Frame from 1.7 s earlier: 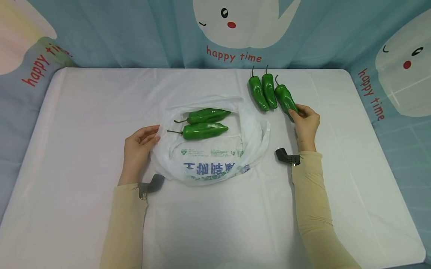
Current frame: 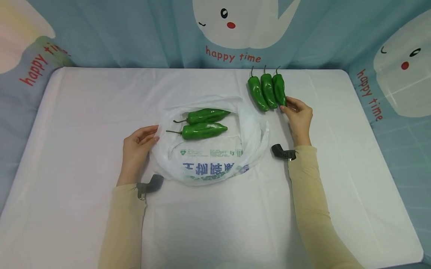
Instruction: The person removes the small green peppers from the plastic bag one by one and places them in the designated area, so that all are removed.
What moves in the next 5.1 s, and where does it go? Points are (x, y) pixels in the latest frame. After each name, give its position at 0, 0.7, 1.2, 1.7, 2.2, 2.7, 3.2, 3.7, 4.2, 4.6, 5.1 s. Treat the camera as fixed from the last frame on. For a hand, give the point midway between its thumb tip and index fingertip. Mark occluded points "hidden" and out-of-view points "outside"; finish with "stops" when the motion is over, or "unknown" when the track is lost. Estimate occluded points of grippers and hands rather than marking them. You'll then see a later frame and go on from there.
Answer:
right hand: (281, 101) (281, 101) (283, 101) (284, 100) (283, 96) (285, 95) (280, 96) (279, 97) (280, 96) (283, 94) (276, 90)

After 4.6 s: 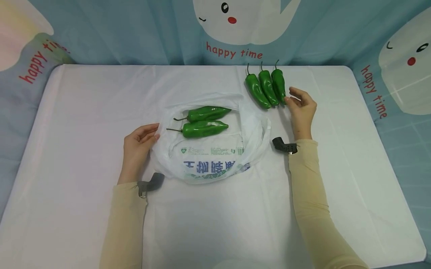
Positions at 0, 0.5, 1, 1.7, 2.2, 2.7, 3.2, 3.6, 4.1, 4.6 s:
right hand: (285, 91) (278, 87) (255, 97) (227, 115) (218, 123) (211, 127) (211, 129) (209, 134) (207, 138) (207, 138)

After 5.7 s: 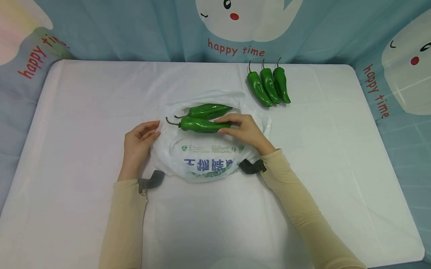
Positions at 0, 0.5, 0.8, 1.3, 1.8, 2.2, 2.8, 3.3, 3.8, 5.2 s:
green pepper: (204, 126) (210, 117) (215, 111) (222, 103) (231, 97) (239, 91) (253, 83) (267, 79) (279, 76) (294, 87)
right hand: (213, 127) (220, 120) (225, 115) (233, 109) (241, 103) (249, 99) (262, 92) (276, 87) (287, 86) (296, 95)

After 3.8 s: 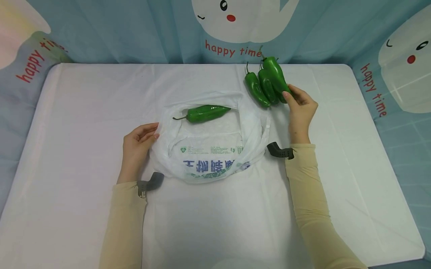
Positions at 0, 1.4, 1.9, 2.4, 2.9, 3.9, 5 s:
green pepper: (276, 76) (291, 87) (290, 87) stops
right hand: (284, 86) (294, 95) (294, 98) (292, 96) (291, 97) (296, 94) (258, 97)

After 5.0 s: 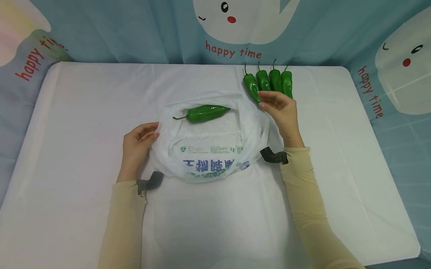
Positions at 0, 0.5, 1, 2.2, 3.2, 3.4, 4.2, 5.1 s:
green pepper: (207, 113) (207, 113) (205, 113) (203, 117) (201, 119) (201, 118) (206, 110) (220, 94)
right hand: (257, 98) (236, 106) (217, 109) (214, 116) (209, 124) (209, 123) (218, 112) (233, 100)

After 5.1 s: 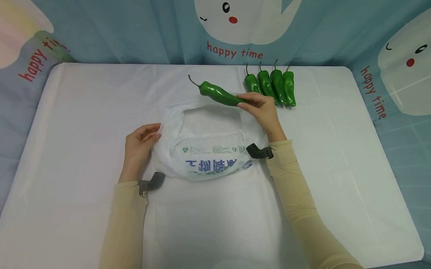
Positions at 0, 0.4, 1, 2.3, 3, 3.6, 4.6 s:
green pepper: (221, 95) (228, 90) (245, 82) (283, 70) (302, 78) (301, 87) (297, 86)
right hand: (234, 100) (241, 96) (257, 89) (292, 82) (307, 89) (303, 95) (297, 93)

